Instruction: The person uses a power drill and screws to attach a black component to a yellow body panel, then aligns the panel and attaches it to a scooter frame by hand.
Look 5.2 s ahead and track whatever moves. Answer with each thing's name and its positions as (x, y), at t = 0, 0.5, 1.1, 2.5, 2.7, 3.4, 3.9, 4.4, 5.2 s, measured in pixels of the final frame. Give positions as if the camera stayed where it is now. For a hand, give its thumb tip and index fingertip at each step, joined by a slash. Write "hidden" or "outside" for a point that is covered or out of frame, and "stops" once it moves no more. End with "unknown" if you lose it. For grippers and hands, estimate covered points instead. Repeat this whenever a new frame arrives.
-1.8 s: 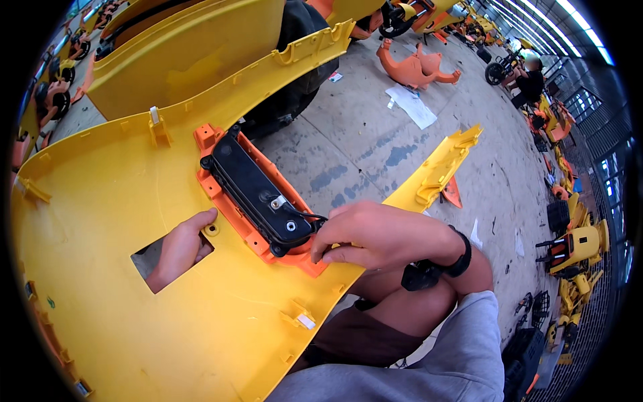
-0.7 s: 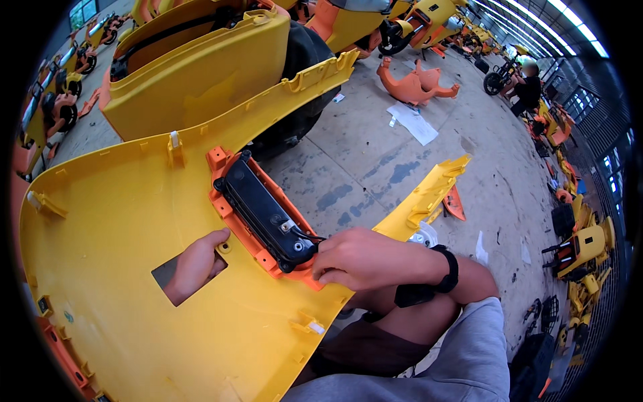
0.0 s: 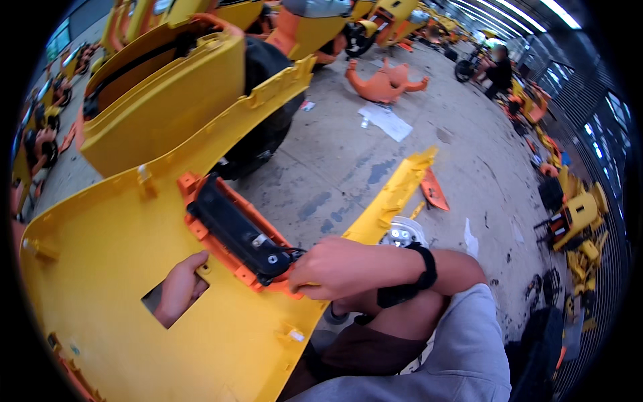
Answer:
yellow plastic body panel: (161, 276) (160, 249) (161, 284) (159, 282) (167, 280) (165, 285) (162, 286) stops
right hand: (307, 290)/(300, 288) (303, 286)/(296, 285) (311, 287)/(310, 280) (314, 287)/(310, 276) (315, 286)/(312, 273) (305, 285)/(307, 277) (307, 286)/(310, 275) (307, 286)/(307, 276) (305, 184)/(289, 168)

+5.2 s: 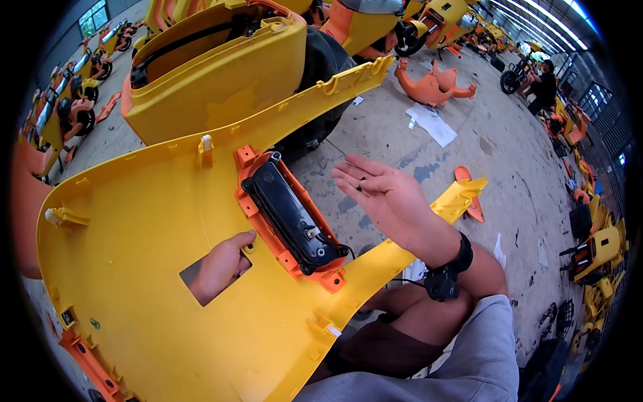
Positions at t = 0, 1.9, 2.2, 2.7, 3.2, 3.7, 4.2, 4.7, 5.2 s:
yellow plastic body panel: (196, 256) (209, 249) (191, 262) (193, 258) (190, 260) (191, 262) (192, 265) (190, 263) (199, 242)
black light unit in orange housing: (291, 217) (292, 206) (290, 214) (292, 213) (290, 211) (290, 212) (292, 213) (293, 213) (278, 218)
left hand: (251, 231)/(251, 245) (252, 231)/(247, 249) (260, 229)/(252, 250) (260, 230)/(253, 252) (260, 232)/(254, 253) (261, 233)/(255, 252) (261, 231)/(252, 251) (259, 232)/(248, 251) (236, 235)/(231, 249)
right hand: (363, 176)/(347, 158) (304, 266)/(304, 263) (304, 262)/(300, 259) (309, 265)/(309, 260) (305, 264)/(303, 259) (304, 264)/(308, 261) (305, 266)/(307, 262) (304, 270)/(308, 264) (283, 285)/(283, 281)

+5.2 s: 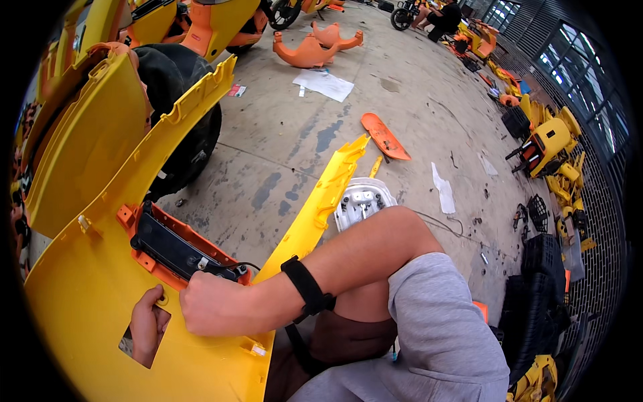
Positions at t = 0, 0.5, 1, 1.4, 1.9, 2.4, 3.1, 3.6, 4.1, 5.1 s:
yellow plastic body panel: (131, 307) (131, 314) (132, 333) (133, 323) (136, 328) (134, 327) (126, 308) (127, 300) stops
black light unit in orange housing: (183, 251) (176, 244) (180, 245) (188, 253) (192, 253) (193, 253) (191, 259) (194, 259) stops
left hand: (157, 285)/(158, 300) (160, 284)/(160, 301) (169, 280)/(169, 299) (164, 284)/(164, 304) (170, 279)/(171, 296) (171, 282)/(176, 297) (166, 282)/(170, 298) (166, 282)/(168, 300) (169, 282)/(171, 296) (168, 284)/(172, 295)
right hand: (213, 315)/(212, 312) (218, 304)/(216, 298) (220, 292)/(219, 287) (184, 195)/(169, 184) (198, 194)/(189, 188) (160, 190)/(159, 185) (138, 211)/(137, 204) (144, 209)/(144, 204) stops

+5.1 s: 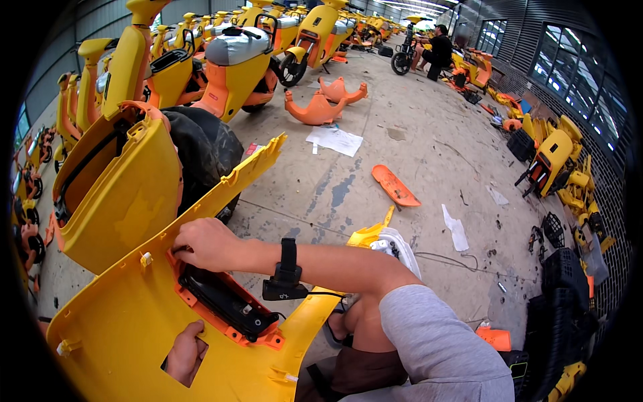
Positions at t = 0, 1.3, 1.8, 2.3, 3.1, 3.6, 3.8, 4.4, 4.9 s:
yellow plastic body panel: (161, 332) (167, 345) (168, 350) (167, 347) (160, 352) (170, 340) (169, 341) (165, 338) (132, 311)
black light unit in orange housing: (227, 301) (231, 297) (230, 298) (231, 299) (221, 304) (223, 302) (221, 303) (207, 300) (162, 285)
left hand: (200, 322)/(203, 332) (211, 316)/(220, 323) (212, 315)/(222, 323) (206, 316)/(215, 324) (198, 327)/(204, 337) (193, 320)/(197, 335) (192, 321)/(196, 336) (176, 319)/(179, 336) (255, 363)/(256, 371)
right hand: (183, 255)/(181, 251) (192, 253)/(188, 246) (186, 253)/(185, 246) (186, 250)/(186, 245) (179, 254)/(181, 247) (182, 244)/(183, 241) (182, 249)/(183, 244) (173, 200)/(189, 196) (382, 230)/(377, 237)

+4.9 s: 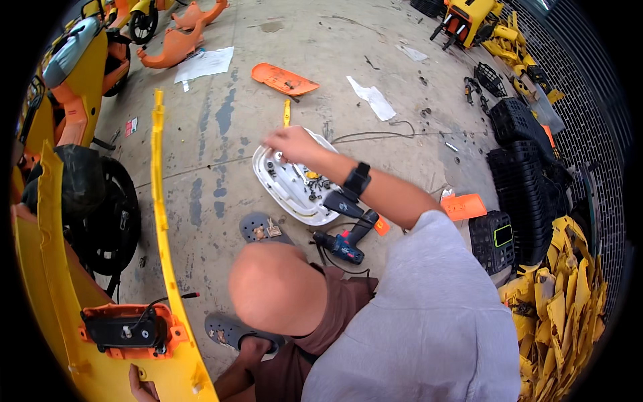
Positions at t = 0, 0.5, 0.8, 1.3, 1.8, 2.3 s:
yellow plastic body panel: (126, 372) (119, 376) (126, 376) (147, 382) outside (158, 399)
black light unit in orange housing: (124, 330) (121, 332) (130, 332) (141, 318) stops
left hand: (236, 343)/(243, 348) (271, 349)/(270, 346) (274, 344)/(277, 346) (151, 351)/(159, 349) (145, 354)/(153, 363) (143, 345)/(151, 357)
right hand: (265, 140)/(265, 149) (322, 196)/(321, 193) (319, 201)/(319, 197) (322, 195)/(324, 194) (202, 136)/(196, 129) (106, 331)/(97, 331)

